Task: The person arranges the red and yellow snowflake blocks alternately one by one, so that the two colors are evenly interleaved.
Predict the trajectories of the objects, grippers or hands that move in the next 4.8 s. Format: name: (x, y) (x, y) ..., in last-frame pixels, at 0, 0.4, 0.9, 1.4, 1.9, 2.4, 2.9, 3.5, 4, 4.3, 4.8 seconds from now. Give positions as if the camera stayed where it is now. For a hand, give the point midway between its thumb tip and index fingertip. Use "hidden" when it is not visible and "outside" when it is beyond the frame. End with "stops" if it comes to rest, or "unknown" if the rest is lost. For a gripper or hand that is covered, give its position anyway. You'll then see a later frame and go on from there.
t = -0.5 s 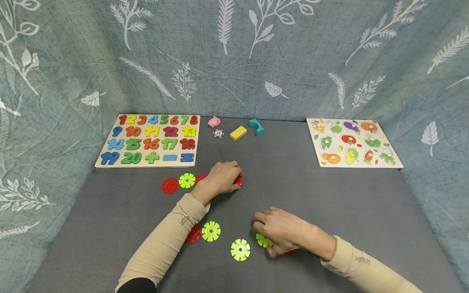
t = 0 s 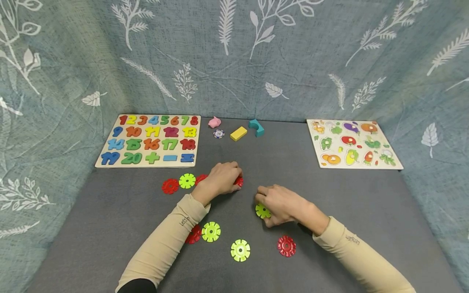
yellow snowflake block: (263, 211) (258, 192) (256, 184) (253, 180) (250, 181) (250, 181) (251, 181) (254, 180) stops
left hand: (232, 181) (231, 181) (231, 181) (231, 181) (232, 181) (231, 181) (231, 181) (239, 181) (246, 181) stops
right hand: (254, 210) (248, 192) (246, 184) (242, 181) (240, 180) (241, 182) (240, 181) (248, 180) (256, 192) (256, 203) (264, 234)

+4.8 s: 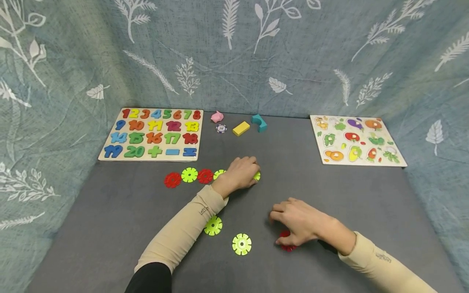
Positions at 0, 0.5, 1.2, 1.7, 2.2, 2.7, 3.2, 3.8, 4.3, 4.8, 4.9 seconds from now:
red snowflake block: (287, 241) (288, 244) (286, 248) (287, 247) (289, 233) (283, 199) (274, 183) (270, 176) stops
right hand: (265, 229) (275, 246) (278, 244) (278, 243) (279, 228) (273, 198) (262, 182) (258, 175) stops

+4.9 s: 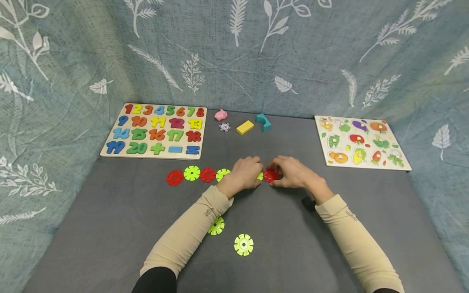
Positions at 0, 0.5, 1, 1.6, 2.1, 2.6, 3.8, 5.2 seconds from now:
yellow snowflake block: (243, 244) (243, 244) (243, 244) (243, 244) (243, 246) (240, 254) (283, 216) (286, 178)
left hand: (252, 176) (255, 174) (265, 177) stops
right hand: (260, 175) (265, 176) (273, 184) (269, 210) (234, 245) (234, 250) (273, 215) (276, 179)

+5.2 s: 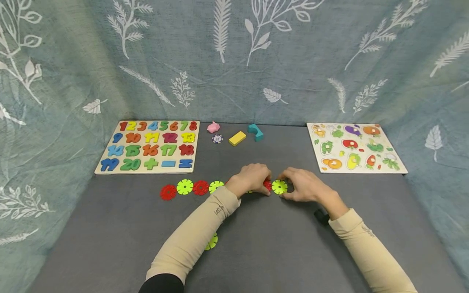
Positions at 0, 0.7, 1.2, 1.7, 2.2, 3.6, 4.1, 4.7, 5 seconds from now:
yellow snowflake block: (212, 242) (212, 242) (212, 242) (212, 242) (210, 250) (247, 261) (270, 251) (297, 209) (301, 196)
left hand: (260, 185) (271, 188) stops
right hand: (269, 187) (274, 216) (243, 251) (204, 253) (210, 248) (236, 258) (261, 248) (285, 210) (287, 197)

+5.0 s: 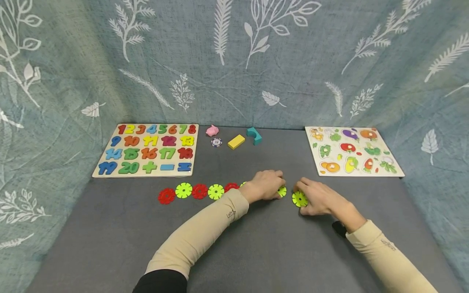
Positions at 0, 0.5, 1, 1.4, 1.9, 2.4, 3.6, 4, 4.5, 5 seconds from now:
yellow snowflake block: (300, 199) (298, 191) (298, 197) (290, 214) (254, 248) (234, 253) stops
red snowflake block: hidden hidden hidden hidden hidden hidden (194, 276) (205, 290) outside (248, 271)
right hand: (287, 199) (285, 192) (285, 199) (278, 215) (244, 249) (203, 242) (186, 269) (197, 284) (206, 284) (238, 268)

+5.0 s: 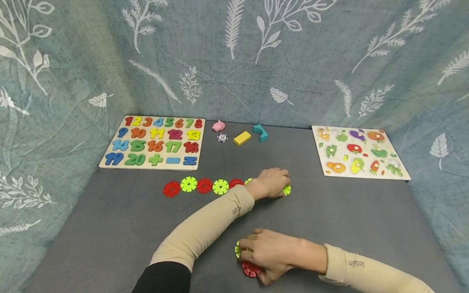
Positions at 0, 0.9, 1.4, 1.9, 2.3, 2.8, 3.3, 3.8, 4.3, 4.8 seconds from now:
yellow snowflake block: (239, 249) (239, 249) (239, 249) (239, 249) (239, 249) (247, 247) (252, 250) (256, 251) (299, 229) (321, 201)
red snowflake block: (252, 267) (301, 204) (299, 190) stops
left hand: (276, 189) (276, 188) (276, 189) (276, 189) (277, 188) (279, 189) (291, 188) stops
right hand: (242, 263) (288, 205) (286, 190) (283, 193) (261, 232) (234, 251) (233, 255) (241, 254) (281, 234) (304, 206)

